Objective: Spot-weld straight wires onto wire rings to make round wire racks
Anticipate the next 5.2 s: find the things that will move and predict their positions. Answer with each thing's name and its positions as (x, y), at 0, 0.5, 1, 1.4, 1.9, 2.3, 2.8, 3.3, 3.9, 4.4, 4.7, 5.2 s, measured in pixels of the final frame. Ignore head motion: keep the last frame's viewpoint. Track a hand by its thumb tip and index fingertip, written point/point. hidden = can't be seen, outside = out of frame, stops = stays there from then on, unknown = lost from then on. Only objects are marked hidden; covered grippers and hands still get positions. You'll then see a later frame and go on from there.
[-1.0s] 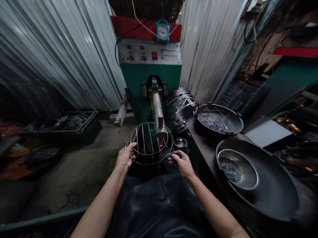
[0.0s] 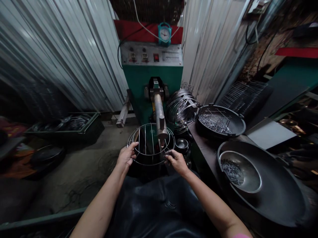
right hand: (166, 155)/(166, 156) (165, 153)/(165, 154) (165, 152)/(165, 152) (173, 152)/(172, 151) (191, 178)/(190, 175) (190, 179)/(190, 176) (166, 158)/(165, 159) (166, 155)/(165, 155) (165, 153)/(165, 153) (183, 168)/(180, 166) (186, 176)/(182, 171) (181, 170)/(182, 170)

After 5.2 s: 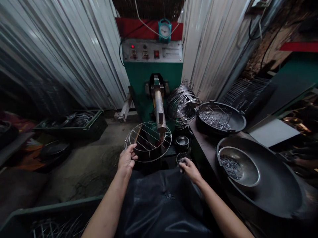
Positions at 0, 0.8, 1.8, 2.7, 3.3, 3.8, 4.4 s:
round wire rack: (148, 141) (154, 143) (152, 139) (152, 139) (153, 140) (156, 143) (154, 139)
left hand: (137, 145)/(130, 150) (142, 144)/(136, 148) (142, 140)/(135, 144) (143, 139)/(138, 143) (143, 140)/(136, 145) (146, 144)/(140, 148) (145, 142)/(139, 145)
right hand: (181, 164)/(182, 165) (173, 153)/(172, 150) (165, 149)/(163, 148) (175, 148)/(172, 147) (187, 170)/(188, 169) (169, 154)/(167, 154) (164, 151)/(163, 151)

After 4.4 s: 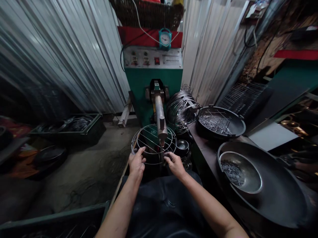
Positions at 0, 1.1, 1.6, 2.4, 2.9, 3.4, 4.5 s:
left hand: (145, 147)/(138, 150) (145, 144)/(139, 150) (138, 142)/(136, 144) (145, 152)/(138, 154) (146, 150)/(139, 153) (146, 149)/(139, 152) (133, 146)/(134, 150)
right hand: (164, 157)/(163, 157) (181, 158)/(178, 155) (193, 184)/(189, 181) (164, 158)/(162, 159) (165, 158)/(163, 158) (166, 155)/(164, 155) (169, 198)/(176, 198)

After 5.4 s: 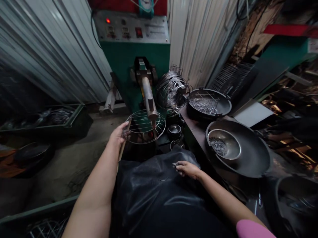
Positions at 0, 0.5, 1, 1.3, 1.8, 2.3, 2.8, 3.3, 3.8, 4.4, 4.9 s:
round wire rack: (144, 127) (145, 128) (140, 131) (145, 130) (143, 128) (144, 129) (144, 130) (149, 133) (146, 128) (144, 128) (143, 127)
left hand: (130, 123)/(128, 126) (132, 129)/(128, 131) (132, 135)/(124, 138) (135, 135)/(128, 138) (135, 133)/(127, 134) (135, 133)/(129, 135) (134, 136)/(128, 140) (136, 140)/(133, 144) (137, 133)/(132, 136) (135, 133)/(129, 136) (135, 132)/(129, 135)
right hand: (177, 168)/(175, 168) (184, 163)/(181, 163) (179, 160)/(180, 160) (167, 138)/(167, 138) (159, 136)/(159, 137) (159, 136)/(159, 137) (167, 131)/(166, 131) (177, 135)/(176, 135) (160, 137)/(159, 137) (158, 137)/(157, 137) (157, 134)/(157, 135)

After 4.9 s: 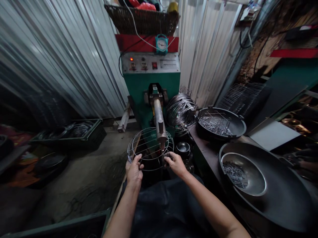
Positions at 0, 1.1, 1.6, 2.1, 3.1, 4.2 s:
round wire rack: (151, 149) (150, 150) (149, 154) (149, 156) (148, 154) (151, 151)
left hand: (142, 154)/(136, 157) (143, 154)/(138, 158) (138, 159)/(137, 165) (136, 156)/(130, 157) (137, 158)/(130, 161) (140, 151)/(133, 156)
right hand: (164, 158)/(164, 159) (178, 159)/(176, 157) (191, 191)/(186, 186) (191, 189)/(189, 189) (166, 162)/(164, 162) (165, 155)/(164, 156)

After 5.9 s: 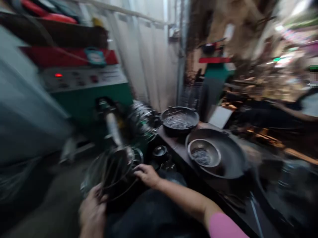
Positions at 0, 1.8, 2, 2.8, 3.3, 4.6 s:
round wire rack: (112, 175) (115, 167) (115, 169) (111, 175) (112, 171) (111, 167)
left hand: (102, 180)/(101, 183) (86, 174)/(85, 178) unknown
right hand: (132, 175)/(131, 174) (158, 172)/(157, 172) (162, 173)/(159, 172) (129, 178)/(127, 178) (130, 175)/(127, 177) (153, 187)/(150, 186)

